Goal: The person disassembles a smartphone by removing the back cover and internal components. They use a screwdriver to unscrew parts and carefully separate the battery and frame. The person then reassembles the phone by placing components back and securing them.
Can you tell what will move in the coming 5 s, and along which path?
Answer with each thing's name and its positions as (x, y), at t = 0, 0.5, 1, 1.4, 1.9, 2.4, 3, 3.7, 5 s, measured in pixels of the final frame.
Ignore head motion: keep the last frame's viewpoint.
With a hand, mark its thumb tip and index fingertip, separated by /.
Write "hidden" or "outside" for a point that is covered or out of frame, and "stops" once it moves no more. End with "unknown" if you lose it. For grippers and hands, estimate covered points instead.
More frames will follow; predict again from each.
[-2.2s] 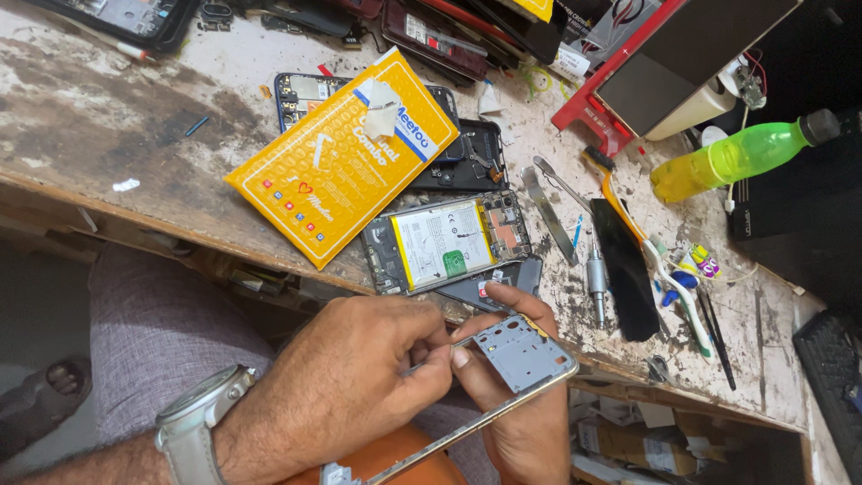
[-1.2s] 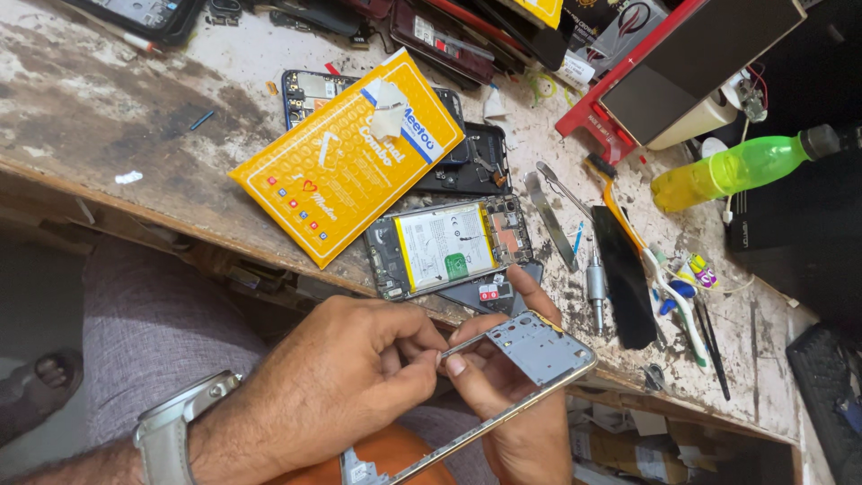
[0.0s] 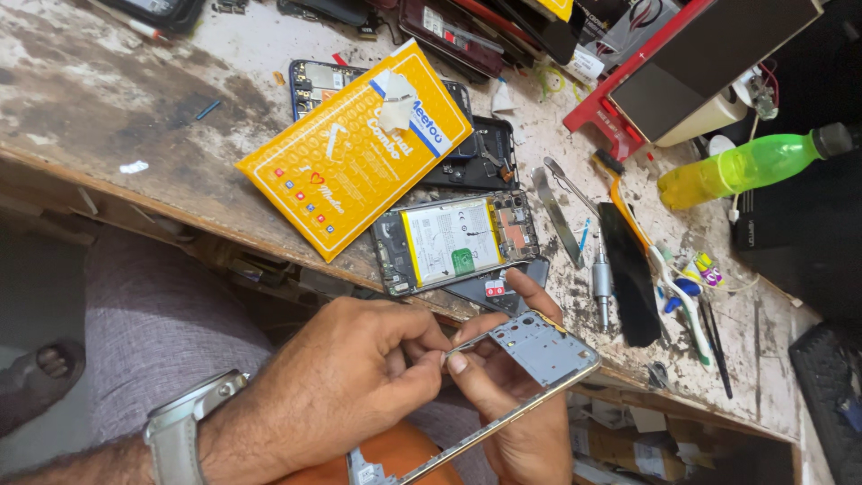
silver phone mid-frame: (473, 408) (472, 408) (471, 409) (472, 410) (467, 411) (451, 411) stops
right hand: (449, 360)/(515, 277) (448, 361)/(516, 278) (449, 363)/(511, 280) (451, 364)/(512, 281) (458, 356)/(509, 288) (453, 361)/(501, 293) (455, 358)/(499, 294) stops

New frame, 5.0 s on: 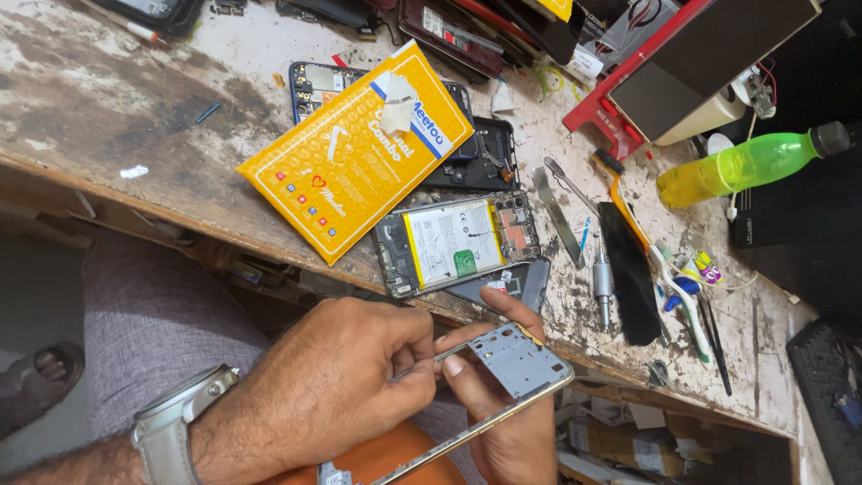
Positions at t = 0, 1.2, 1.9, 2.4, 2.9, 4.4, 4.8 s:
silver phone mid-frame: (448, 411) (449, 410) (455, 354) (541, 272) (606, 212) (592, 324) (804, 342)
left hand: (425, 377)/(417, 363) (423, 378)/(417, 366) (462, 350)/(455, 360) (422, 242)/(453, 248) (453, 186)/(456, 203) (503, 311)/(513, 316) (539, 343)/(524, 292)
right hand: (448, 363)/(491, 295) (448, 360)/(491, 296) (510, 338)/(516, 294) (579, 302)/(577, 268) (704, 270)/(684, 226) (581, 360)/(561, 355) (741, 384)/(709, 373)

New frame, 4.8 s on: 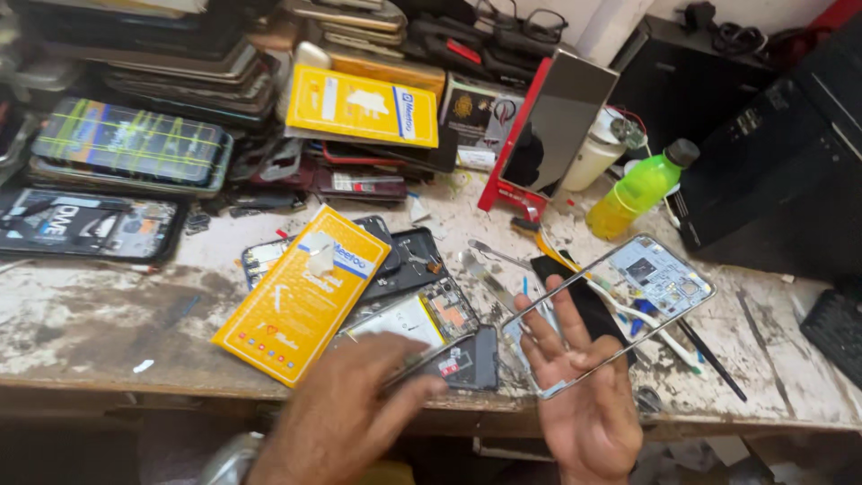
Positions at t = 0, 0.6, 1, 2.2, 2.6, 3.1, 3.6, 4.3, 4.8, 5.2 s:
silver phone mid-frame: (606, 315) (609, 328) (614, 344) (528, 333) (541, 337) (532, 332) stops
opened phone body with battery: (401, 331) (411, 336) (417, 341) (416, 329) (418, 334) (417, 334) (412, 339) (400, 318) (372, 298) (409, 359)
gray phone back cover: (447, 364) (447, 364) (447, 364) (447, 364) (447, 364) (447, 364) (457, 362) (433, 368) (412, 350) (412, 350)
left hand: (439, 386)/(425, 349) (423, 384)/(400, 300) (422, 380)/(399, 301) (427, 372)/(401, 280) (427, 376)/(404, 282) (426, 379)/(399, 285) (420, 381)/(395, 287) (410, 358)/(382, 275) (386, 338)/(352, 255) (421, 408)/(380, 304)
right hand: (604, 365)/(578, 365) (605, 376)/(581, 373) (627, 385)/(602, 386) (567, 346)/(552, 355) (581, 376)/(564, 355) (505, 414)/(507, 384) (424, 434)/(422, 395) (424, 433)/(420, 393) (461, 407)/(459, 378) (463, 386)/(458, 357)

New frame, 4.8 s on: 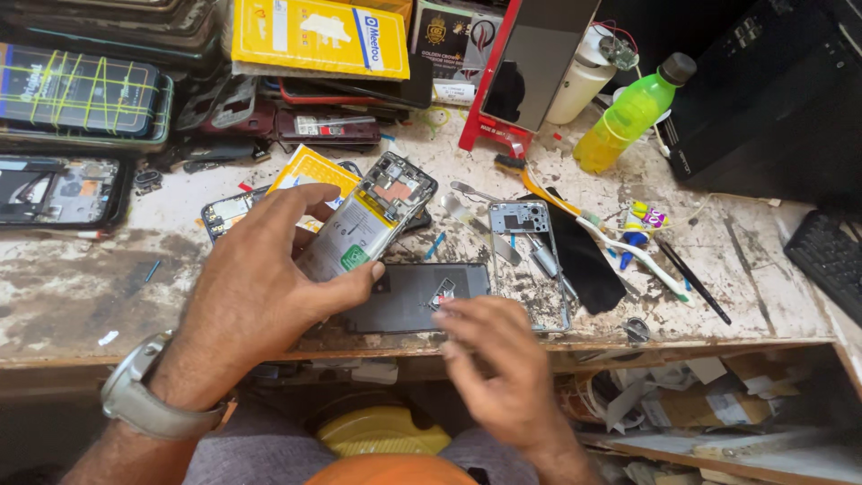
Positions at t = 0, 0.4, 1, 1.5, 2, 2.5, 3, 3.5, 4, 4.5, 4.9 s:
opened phone body with battery: (353, 236) (398, 297) (391, 356) (393, 369) (396, 377) (400, 374) (399, 373) (404, 373) (408, 371) (413, 374) (413, 386)
left hand: (372, 277)/(327, 192) (414, 343)/(362, 240) (392, 346)/(387, 301) (398, 364)/(398, 313) (404, 373)/(402, 328) (403, 373)/(399, 327) (401, 378)/(396, 322) (407, 383)/(396, 329) (409, 386)/(399, 334) (412, 390)/(407, 339) (407, 394)/(405, 334)
right hand: (455, 343)/(451, 314) (456, 321)/(449, 294) (441, 341)/(440, 316) (447, 336)/(460, 301) (457, 335)/(467, 310) (461, 334)/(476, 315) (464, 334)/(475, 319) (467, 331)/(484, 310) (469, 330)/(471, 308) (472, 334)/(479, 314) (473, 342)/(487, 328)

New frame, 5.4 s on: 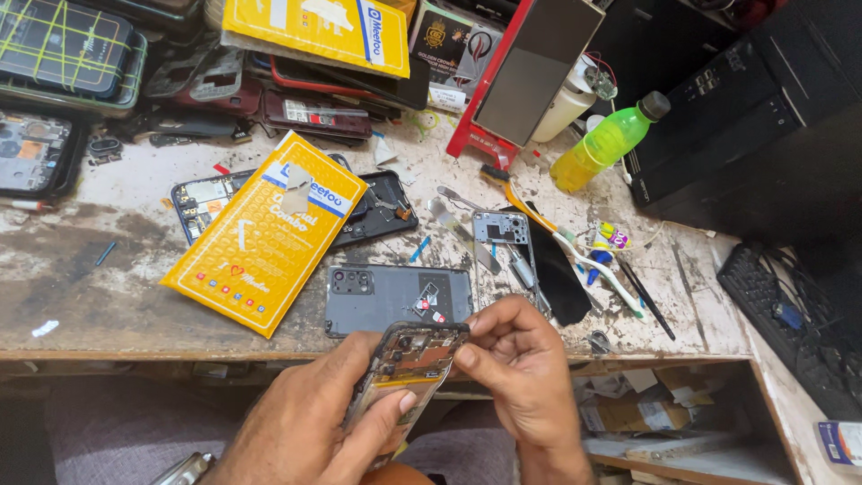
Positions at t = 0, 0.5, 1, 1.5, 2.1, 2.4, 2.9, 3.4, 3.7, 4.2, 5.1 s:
left hand: (400, 404)/(396, 355) (402, 397)/(398, 336) (403, 403)/(399, 340) (412, 410)/(407, 352) (413, 413)/(412, 361) (412, 415)/(406, 361) (410, 416)/(402, 356) (409, 416)/(402, 356) (402, 412)/(400, 354) (402, 399)/(395, 346) (393, 380)/(395, 332)
right hand: (465, 351)/(480, 332) (464, 354)/(482, 339) (461, 357)/(475, 344) (473, 357)/(487, 326) (479, 363)/(481, 342) (477, 364)/(476, 342) (474, 359)/(471, 340) (472, 360)/(470, 342) (470, 356)/(465, 338) (464, 337)/(461, 330) (446, 350)/(444, 308)

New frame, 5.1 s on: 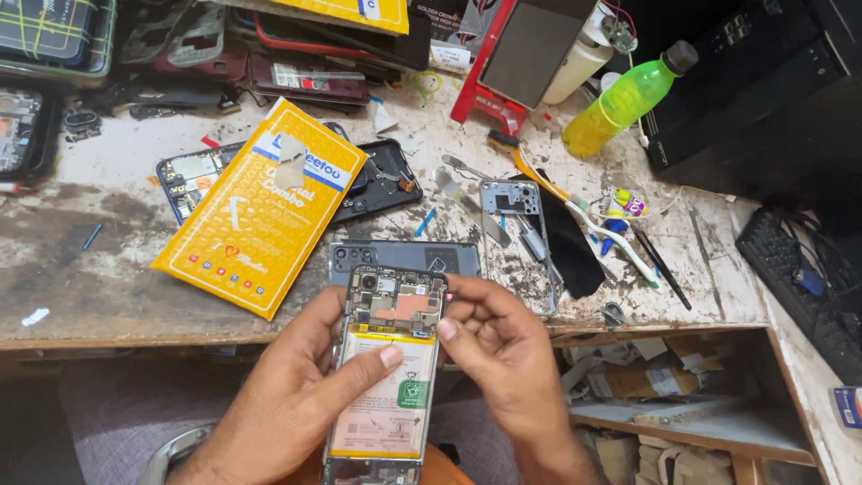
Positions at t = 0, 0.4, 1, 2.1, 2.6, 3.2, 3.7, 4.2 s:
silver phone mid-frame: (517, 247) (517, 247) (511, 245) (494, 261) (481, 270) (475, 270) (424, 254) (347, 269)
opened phone body with battery: (384, 380) (381, 368) (325, 330) (395, 270) (380, 284) (369, 288) (333, 273) (330, 275)
left hand: (391, 361)/(393, 311) (383, 359)/(386, 307) (314, 294)/(335, 252) (412, 225)/(437, 239) (384, 233)/(417, 240) (327, 203)/(413, 230) (250, 198)/(335, 181) (252, 219)/(332, 196)
right hand: (447, 327)/(444, 284) (434, 343)/(448, 290) (542, 289)/(569, 268) (550, 313)/(552, 278) (553, 325)/(474, 298) (545, 322)/(486, 289) (428, 354)/(464, 283) (360, 360)/(390, 287)

